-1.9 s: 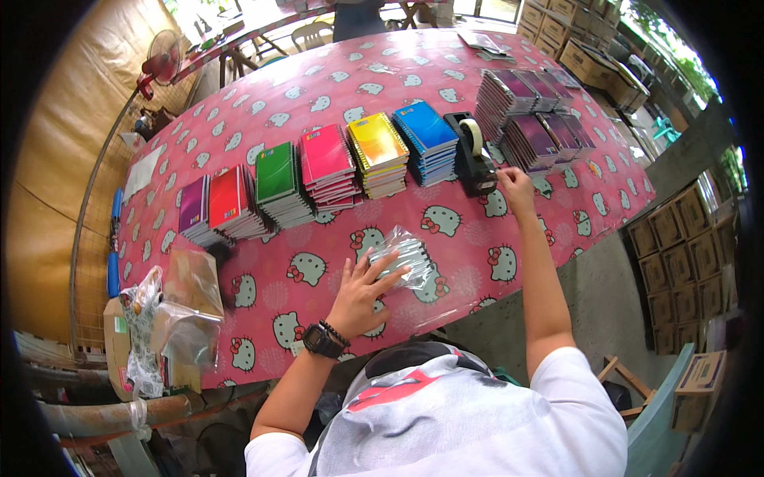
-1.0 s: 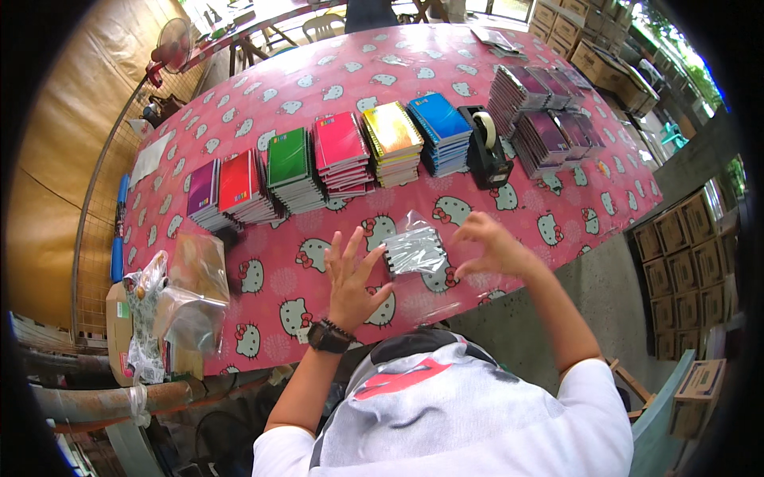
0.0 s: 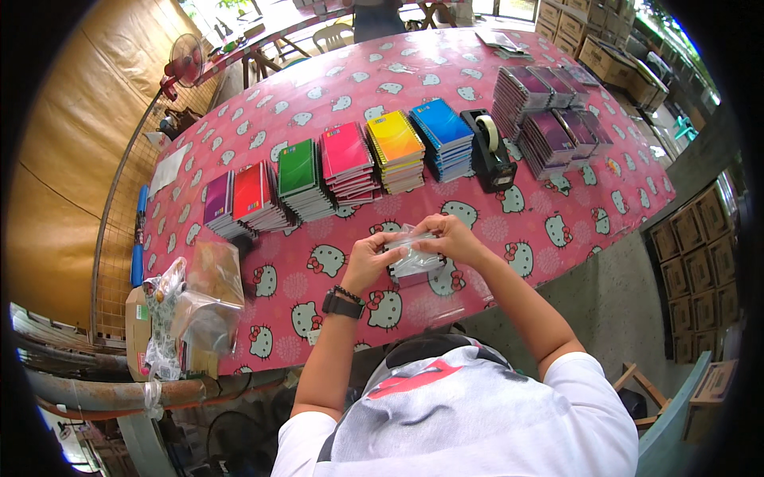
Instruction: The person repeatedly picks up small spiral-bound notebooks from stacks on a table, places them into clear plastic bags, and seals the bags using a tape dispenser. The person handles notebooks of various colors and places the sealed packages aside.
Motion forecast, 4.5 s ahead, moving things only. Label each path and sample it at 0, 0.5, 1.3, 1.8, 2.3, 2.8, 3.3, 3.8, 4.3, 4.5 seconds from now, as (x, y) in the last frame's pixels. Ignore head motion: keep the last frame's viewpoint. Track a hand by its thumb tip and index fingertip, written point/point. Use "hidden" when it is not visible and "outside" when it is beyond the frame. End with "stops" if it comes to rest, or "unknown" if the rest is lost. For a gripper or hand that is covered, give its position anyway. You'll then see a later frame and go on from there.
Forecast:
plastic-wrapped notebook bundle with purple cover: (413, 255) (412, 258) (409, 262) (413, 259) (414, 258) (415, 260) (418, 261) (508, 197) (602, 121) (581, 120)
strip of clear tape: hidden hidden hidden (506, 158) (412, 247) (414, 242) hidden hidden hidden hidden
left hand: (403, 252)/(399, 233) (411, 272)/(408, 259) (435, 295)/(419, 260) (437, 294)/(421, 259) (432, 297)/(425, 257) (435, 293)/(432, 247) (423, 295)/(418, 237) (496, 193)/(463, 173) (391, 270)/(374, 252) (337, 292)/(325, 283)
right hand: (415, 249)/(410, 233) (417, 280)/(417, 257) (451, 190)/(447, 181) (510, 170)/(509, 172) (413, 249)/(427, 236) (416, 243)/(426, 227) (426, 243)/(436, 241) (500, 233)/(526, 188) (596, 137)/(608, 117) (559, 113)/(569, 99)

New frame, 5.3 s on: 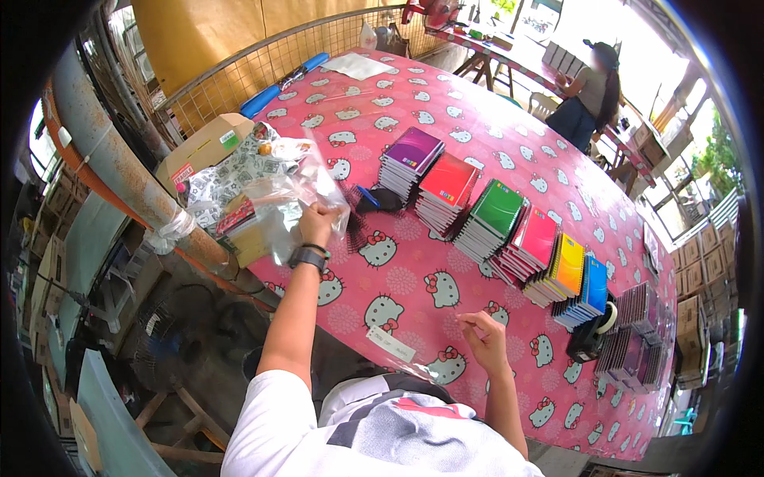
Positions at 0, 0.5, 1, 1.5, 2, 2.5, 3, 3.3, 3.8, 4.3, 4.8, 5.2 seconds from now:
clear plastic wrapping sheet: (304, 200) (326, 201) (302, 204) (463, 330) (473, 326) (591, 379) (641, 338) (622, 249) (436, 201) (481, 336) (495, 351) (478, 346)
second clear plastic wrapping sheet: (304, 200) (323, 203) (293, 204) (461, 327) (469, 319) (384, 257) (451, 305) (456, 325) (274, 236) (325, 206) (329, 216) (329, 216)
left hand: (340, 207)/(333, 215) (343, 209)/(340, 208) (270, 164)/(276, 169) (468, 319)/(455, 321) (482, 331)/(485, 316) (343, 235)/(346, 233) (481, 347)/(486, 342) (480, 365)/(485, 360) (238, 182)/(234, 182) (341, 184)/(344, 177) (482, 359)/(493, 326) (460, 355)/(472, 315)
right hand: (465, 325)/(461, 318) (375, 270)/(374, 243) (361, 249)/(368, 217) (493, 336)/(495, 335) (497, 336)/(499, 340) (642, 400)/(632, 401) (679, 350)/(676, 331) (616, 249)/(611, 233) (505, 187)/(506, 157) (519, 361)/(526, 354) (520, 380)/(527, 374) (510, 350)/(532, 330)

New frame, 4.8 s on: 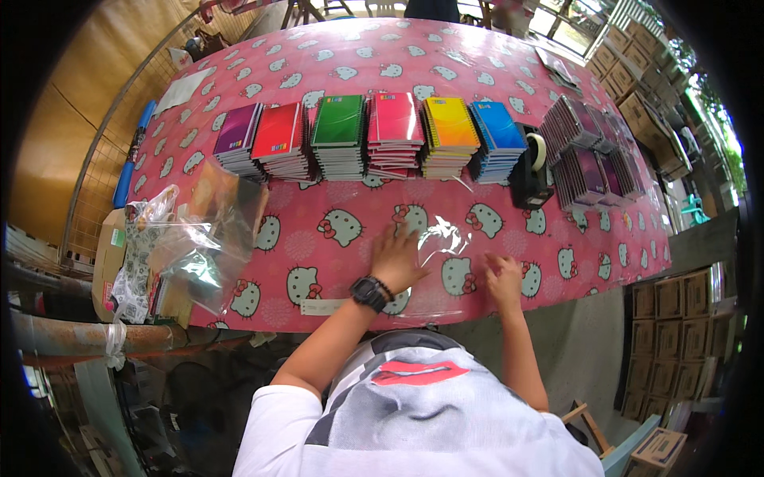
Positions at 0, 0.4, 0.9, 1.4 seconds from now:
clear plastic wrapping sheet: (444, 248) (421, 254) (359, 259) (359, 259)
left hand: (428, 265)/(419, 228) (402, 276)/(387, 232) (312, 269)/(307, 255) (217, 231)/(190, 228)
right hand: (484, 263)/(489, 252) (451, 241)/(460, 209) (252, 144)/(255, 140) (214, 170)/(215, 160)

